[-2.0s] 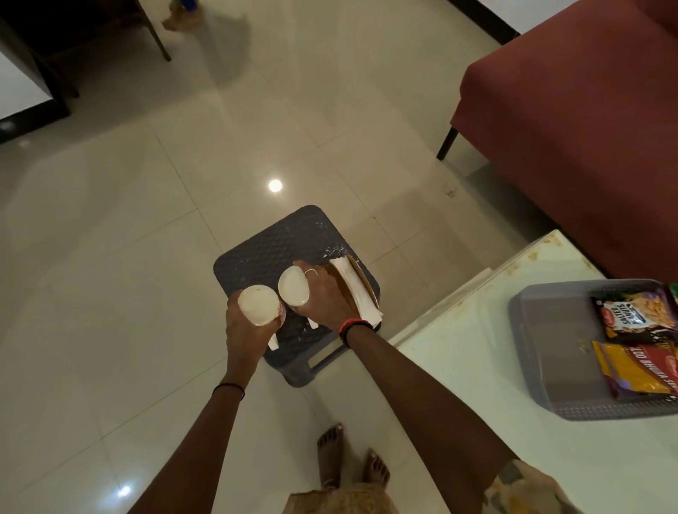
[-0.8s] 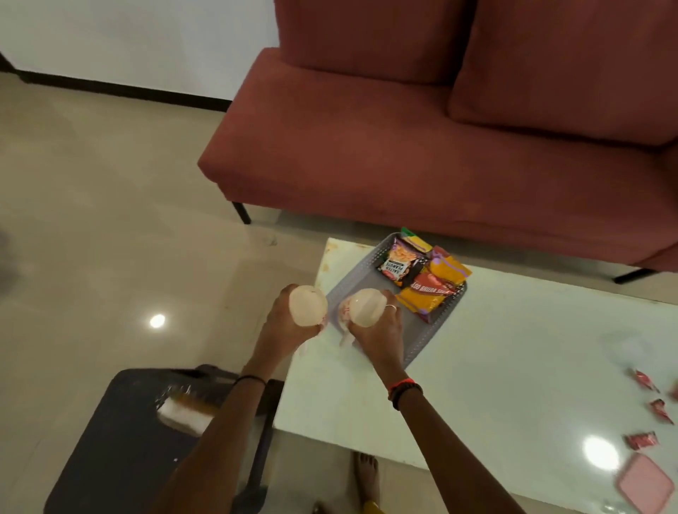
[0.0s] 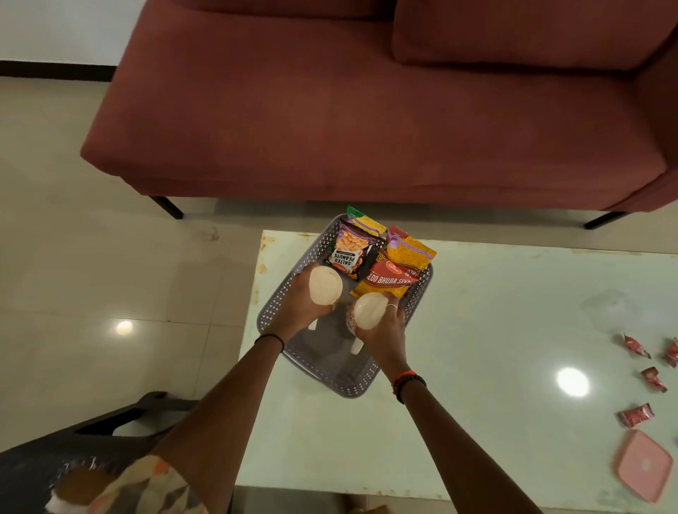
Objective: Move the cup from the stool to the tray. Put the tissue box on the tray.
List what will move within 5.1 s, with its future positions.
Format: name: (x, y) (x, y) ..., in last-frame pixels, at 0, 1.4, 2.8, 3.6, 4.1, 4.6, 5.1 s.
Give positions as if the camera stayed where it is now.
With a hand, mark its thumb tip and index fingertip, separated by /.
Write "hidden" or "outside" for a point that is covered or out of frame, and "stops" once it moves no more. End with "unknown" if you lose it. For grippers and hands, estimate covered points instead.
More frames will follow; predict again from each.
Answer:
wooden tissue holder: (76, 490) (76, 490) (79, 513) (149, 421) (286, 337) (307, 345) (311, 348)
left hand: (337, 307)/(315, 265) (330, 306)/(304, 261) outside/(45, 500) (116, 433)/(125, 394) (260, 337)/(272, 308) (287, 343)/(302, 317) (293, 349)/(306, 324)
right hand: (350, 325)/(386, 293) (342, 324)/(374, 285) outside/(93, 501) (145, 444)/(158, 416) (293, 357)/(303, 343) (317, 361)/(326, 352) (321, 364)/(328, 349)

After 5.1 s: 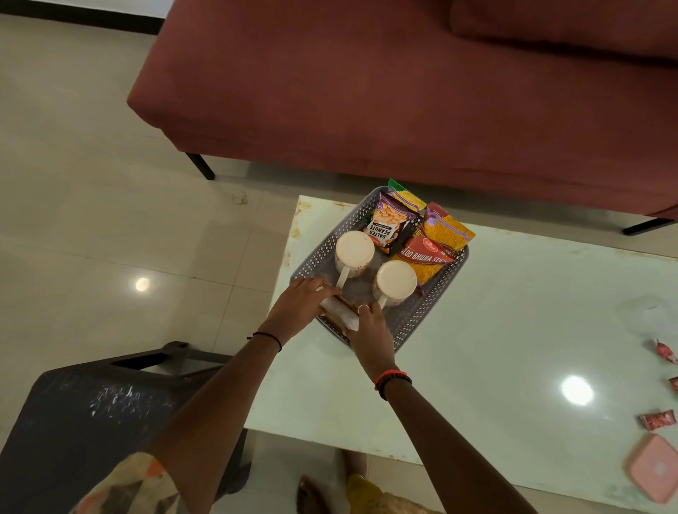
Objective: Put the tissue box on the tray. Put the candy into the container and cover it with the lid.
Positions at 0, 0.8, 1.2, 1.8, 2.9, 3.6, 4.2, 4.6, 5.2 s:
white floral mug: (354, 253) (354, 253) (354, 253) (354, 253) (373, 267) (480, 326) (526, 317) (512, 310) (506, 312)
white floral mug: (394, 283) (395, 282) (395, 284) (395, 284) (404, 310) (490, 393) (528, 377) (514, 366) (512, 367)
wooden tissue holder: (340, 313) (345, 316) (345, 316) (345, 316) (345, 328) (415, 371) (461, 348) (452, 339) (448, 337)
gray plastic tray: (379, 273) (379, 273) (379, 273) (379, 277) (397, 301) (494, 377) (534, 361) (521, 352) (517, 349)
left hand: (323, 311)/(338, 288) (316, 310)/(303, 289) (313, 341)/(307, 337) (320, 317)/(325, 317) (315, 325)/(328, 332) (388, 353)/(401, 368) (437, 322)/(451, 337) (429, 318)/(440, 328) (441, 317)/(431, 312)
right hand: (350, 328)/(357, 315) (386, 312)/(388, 300) (465, 282)/(459, 292) (490, 228)/(479, 230) (464, 244)/(474, 261) (604, 359)/(608, 388) (641, 366)/(634, 388) (623, 356)/(612, 371) (639, 377)/(640, 392)

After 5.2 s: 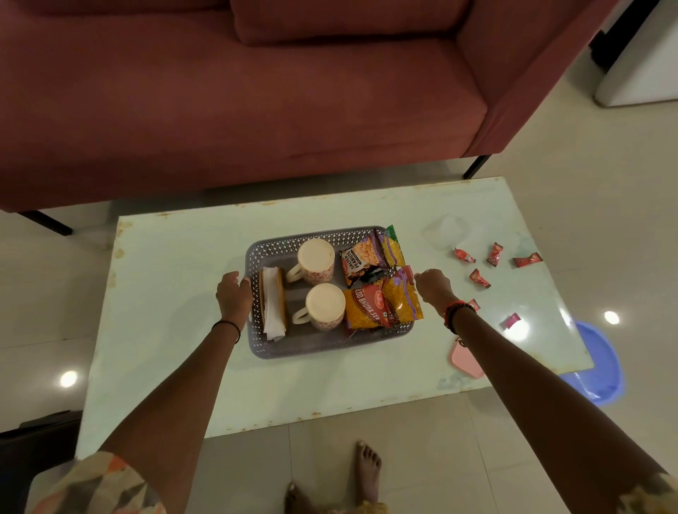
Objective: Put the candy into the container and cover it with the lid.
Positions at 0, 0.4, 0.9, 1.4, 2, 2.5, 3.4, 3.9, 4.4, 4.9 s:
clear plastic container: (447, 231) (447, 231) (447, 231) (447, 231) (447, 231) (447, 231) (464, 225) (458, 225) (464, 224) (464, 224)
red wrapped candy: (474, 305) (474, 305) (474, 305) (474, 305) (473, 305) (459, 259) (484, 217) stops
pink wrapped candy: (511, 320) (511, 320) (511, 320) (511, 320) (507, 316) hidden hidden hidden (467, 233) (467, 233)
red wrapped candy: (480, 279) (480, 279) (480, 279) (480, 279) (480, 279) (479, 278) (488, 273) (488, 214) (459, 225) (459, 225)
left hand: (243, 281)/(240, 281) (288, 328)/(285, 317) (446, 326)/(446, 317) (475, 306)/(476, 308) (473, 309)/(461, 303) (461, 259)/(461, 263) (464, 211)/(458, 201) (444, 222)/(442, 216) (435, 239)/(435, 230) (464, 281)/(467, 264)
right hand: (420, 278)/(418, 288) (457, 334)/(448, 335) (530, 347)/(524, 341) (545, 324)/(538, 316) (504, 317)/(513, 307) (496, 277)/(494, 284) (487, 273)/(491, 273) (486, 217)/(488, 216) (478, 217)/(474, 209) (516, 246)/(511, 247)

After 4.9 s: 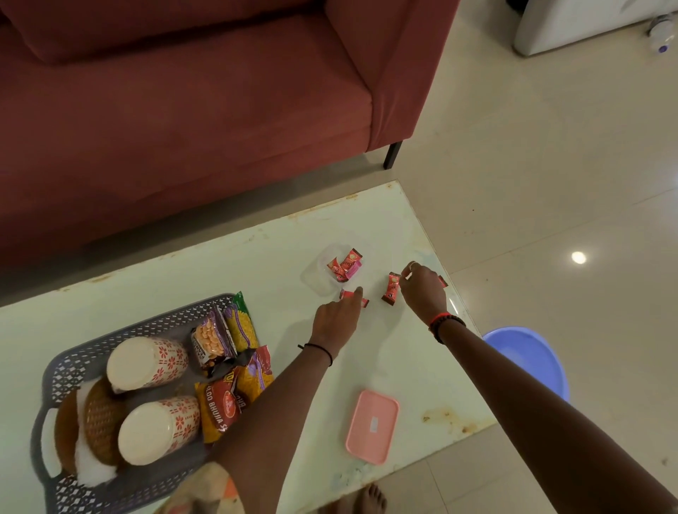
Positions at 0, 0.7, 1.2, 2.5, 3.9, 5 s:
pink lid: (372, 426) (372, 426) (372, 426) (372, 426) (367, 429) (361, 321)
clear plastic container: (337, 268) (337, 268) (337, 268) (349, 263) (345, 268) (353, 332)
red wrapped candy: (354, 298) (358, 278) hidden hidden hidden hidden
red wrapped candy: (392, 288) (387, 280) (408, 272) (385, 250) hidden hidden
red wrapped candy: (442, 282) (442, 282) (442, 282) (375, 266) hidden hidden
left hand: (352, 336)/(354, 313) (364, 276)/(351, 269) (355, 264)/(346, 256) (337, 258)/(327, 248) (328, 279)/(320, 277) (331, 321)/(336, 335)
right hand: (408, 279)/(406, 278) (395, 295)/(388, 275) (407, 283)/(408, 281) (375, 260)/(385, 252) (394, 433)/(356, 405) (384, 337)/(363, 293)

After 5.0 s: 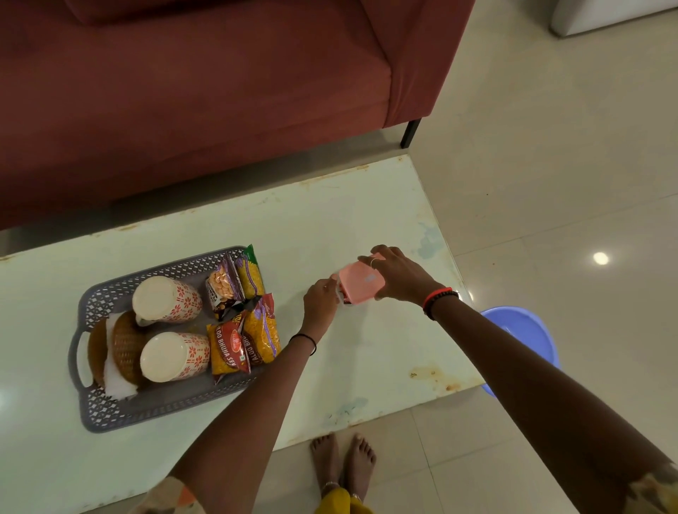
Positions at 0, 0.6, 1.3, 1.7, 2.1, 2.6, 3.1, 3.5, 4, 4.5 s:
pink lid: (360, 281) (363, 282) (363, 282) (363, 282) (361, 280) (363, 282) (358, 281) (319, 292) (300, 293) (295, 293)
clear plastic container: (352, 290) (362, 288) (362, 286) (362, 286) (360, 285) (362, 286) (357, 285) (320, 295) (301, 296) (295, 297)
left hand: (332, 277)/(336, 292) (341, 290)/(338, 286) (350, 296)/(344, 303) (348, 297)/(339, 303) (336, 278)/(331, 286) (336, 268)/(337, 279) (327, 285)/(320, 288) (322, 311)/(302, 303) (305, 326)/(288, 327) (313, 332)/(300, 332)
right hand: (380, 297)/(364, 255) (387, 274)/(386, 263) (390, 277)/(388, 268) (386, 262)/(379, 263) (388, 262)/(378, 264) (386, 259)/(374, 257) (394, 282)/(386, 280) (348, 314)/(343, 307) (327, 312)/(324, 305) (327, 305)/(330, 307)

